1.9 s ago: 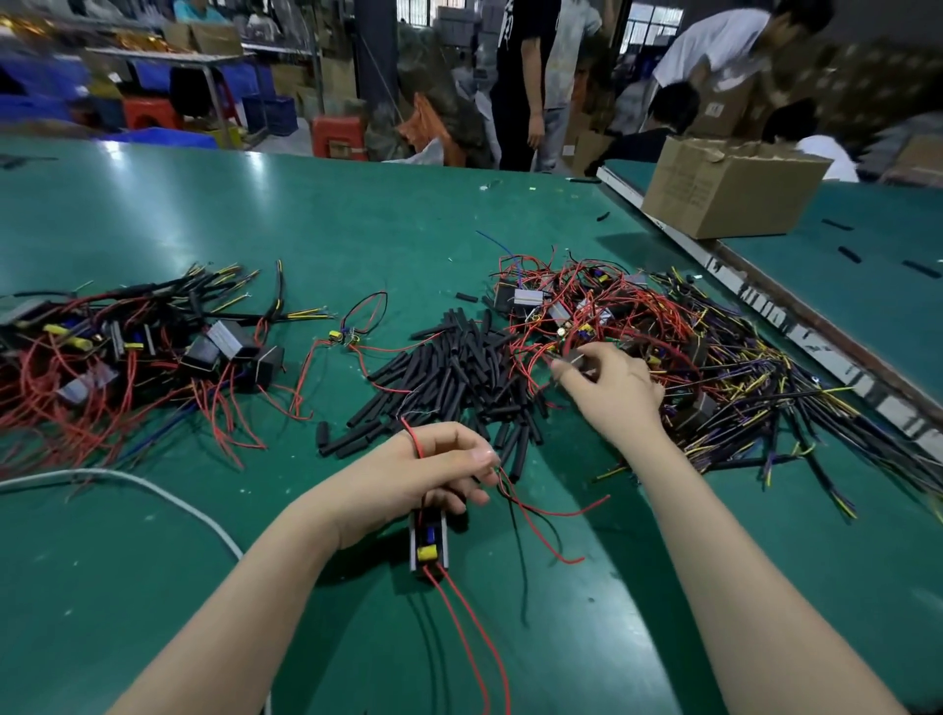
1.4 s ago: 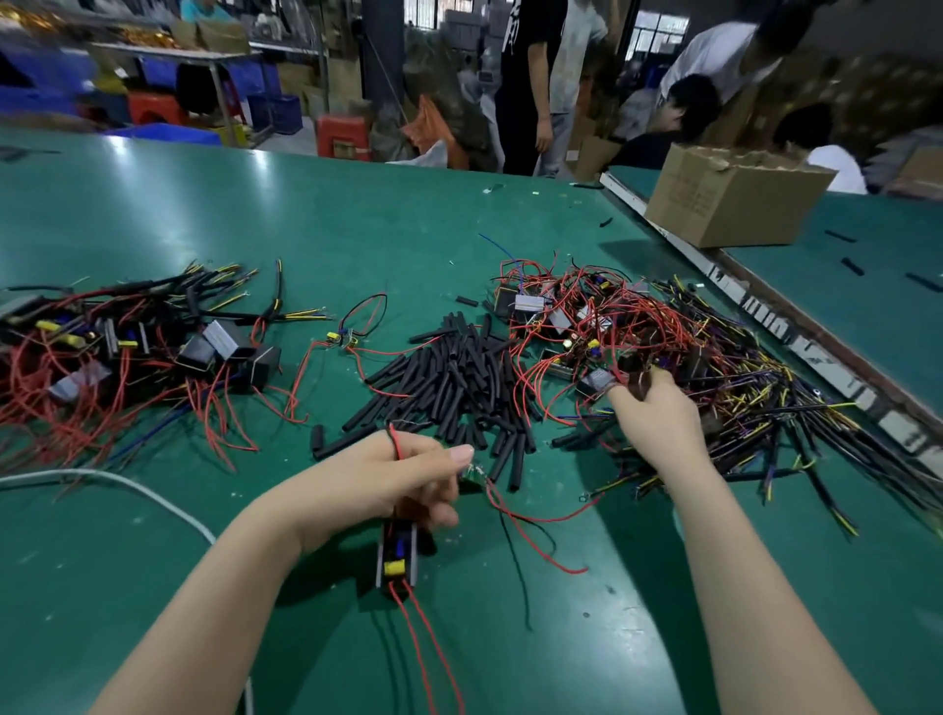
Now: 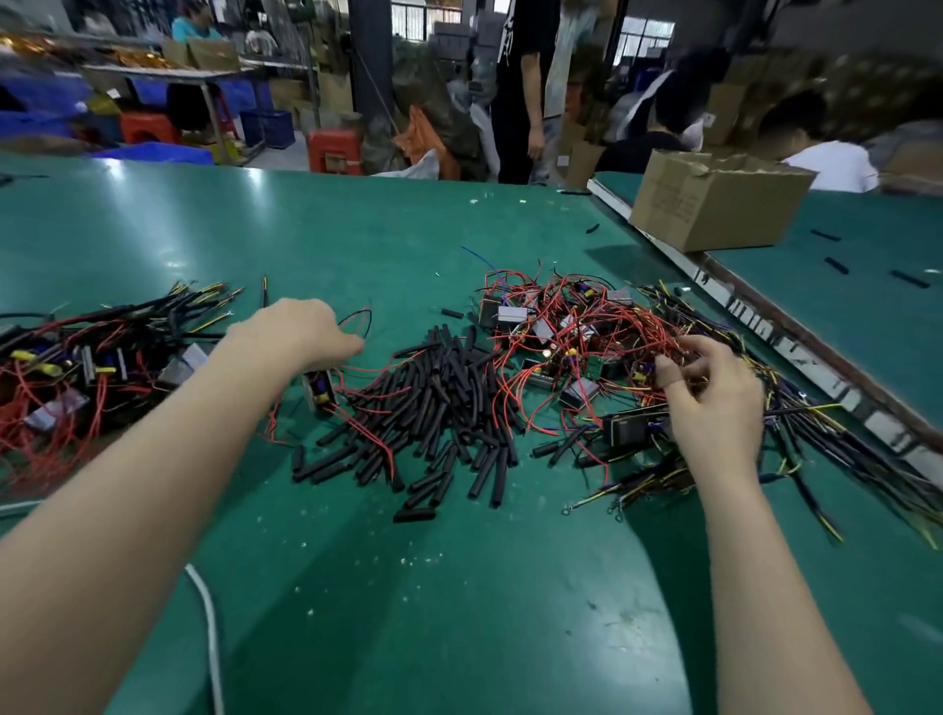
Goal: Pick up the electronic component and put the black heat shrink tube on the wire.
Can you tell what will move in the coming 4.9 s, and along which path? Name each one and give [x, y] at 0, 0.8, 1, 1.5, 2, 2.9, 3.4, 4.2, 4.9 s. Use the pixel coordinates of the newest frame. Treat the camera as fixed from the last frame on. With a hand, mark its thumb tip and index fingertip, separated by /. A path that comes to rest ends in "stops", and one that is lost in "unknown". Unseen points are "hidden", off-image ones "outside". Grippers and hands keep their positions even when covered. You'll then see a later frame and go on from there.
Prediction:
grey driver module with red wires: [631, 432] [603, 445] [540, 461] [517, 466] [430, 341] [545, 396] [519, 369] [476, 322] [373, 354]
driver module with red and blue wires: hidden hidden hidden hidden [698, 304] [727, 303] [677, 409] [639, 444] [613, 452]
left hand: [363, 334]/[314, 345] [400, 371]/[375, 372] [509, 367]/[509, 391] [553, 500]/[563, 440] [405, 320]/[430, 330] [544, 419]/[550, 397] [542, 376]/[552, 341] [458, 299]/[449, 308] [395, 340]/[363, 315]
right hand: [663, 355]/[682, 338] [625, 380]/[626, 365] [622, 377]/[616, 372] [651, 367]/[652, 366] [741, 196]/[725, 199] [808, 189]/[776, 174] [691, 335]/[693, 332] [641, 367]/[636, 365] [604, 379]/[593, 377]

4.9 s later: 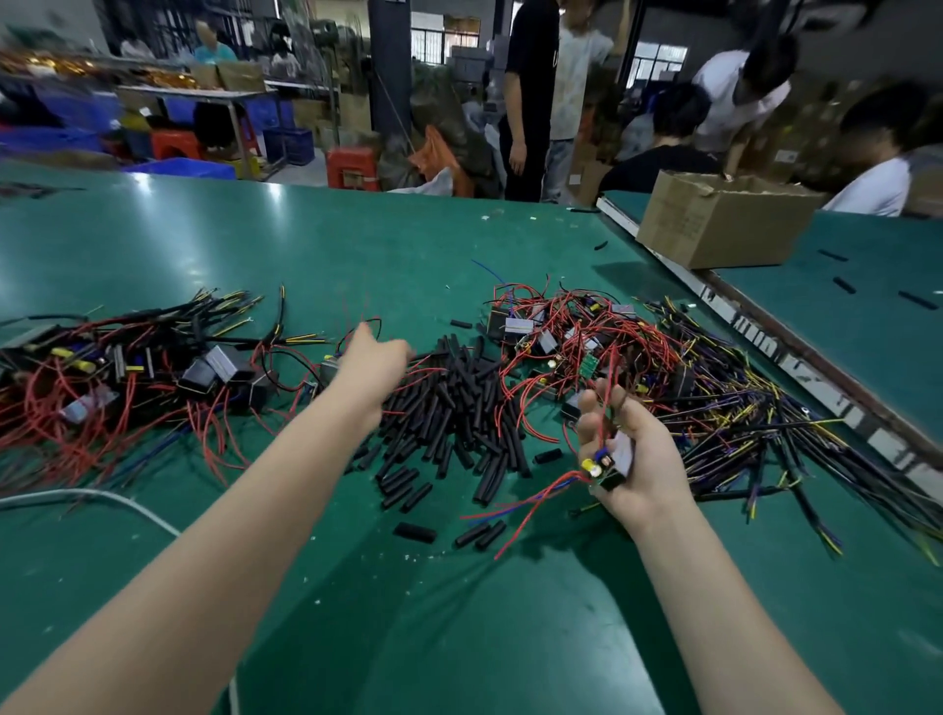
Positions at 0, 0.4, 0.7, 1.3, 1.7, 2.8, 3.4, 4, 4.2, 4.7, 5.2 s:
grey driver module with red wires: [382, 359] [328, 374] stops
driver module with red and blue wires: [613, 458] [564, 487] [510, 464] [455, 419] [337, 458] [414, 436] [438, 492] [450, 496] [453, 505] [433, 502] [430, 502]
left hand: [404, 346]/[375, 323] [539, 375]/[531, 394] [524, 337]/[527, 373] [435, 301]/[449, 298] [377, 293]/[399, 269] [392, 355]/[441, 375] [430, 390]/[444, 389] [461, 437]/[440, 389] [458, 418]/[447, 384] [444, 401]/[445, 390] [453, 416]/[449, 388]
right hand: [605, 388]/[594, 386] [521, 403]/[514, 420] [499, 398]/[461, 386] [530, 333]/[515, 355] [474, 390]/[442, 413] [426, 448]/[434, 433] [571, 379]/[579, 366] [598, 316]/[608, 333] [550, 369]/[583, 381] [711, 221]/[703, 232] [619, 385]/[620, 397]

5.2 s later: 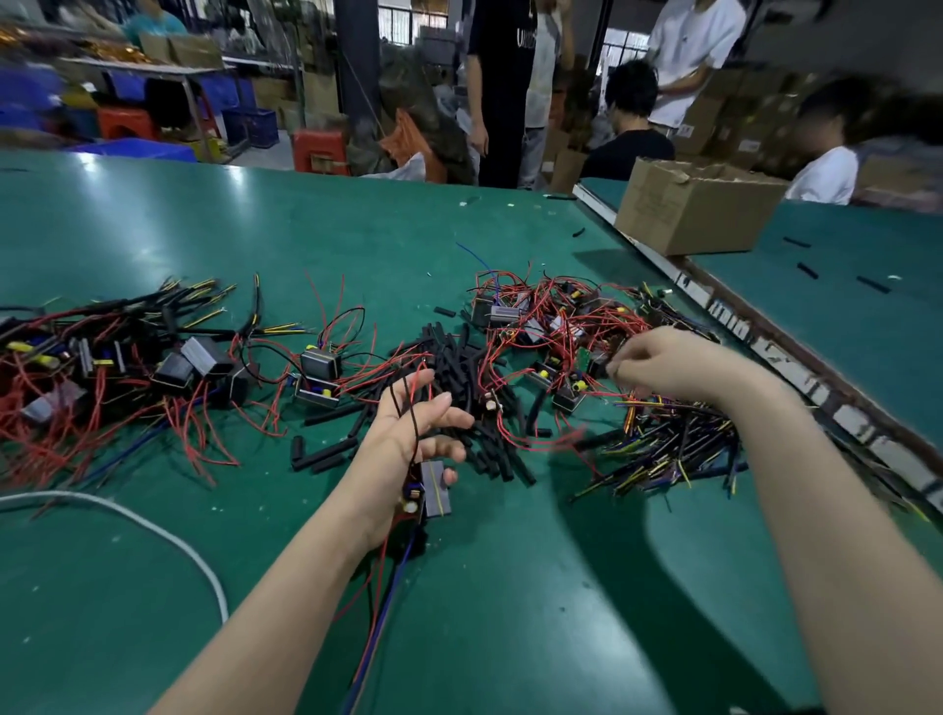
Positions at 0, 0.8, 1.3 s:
right hand: [610, 368]/[610, 380] [617, 247]/[621, 278] [673, 373]/[680, 389]

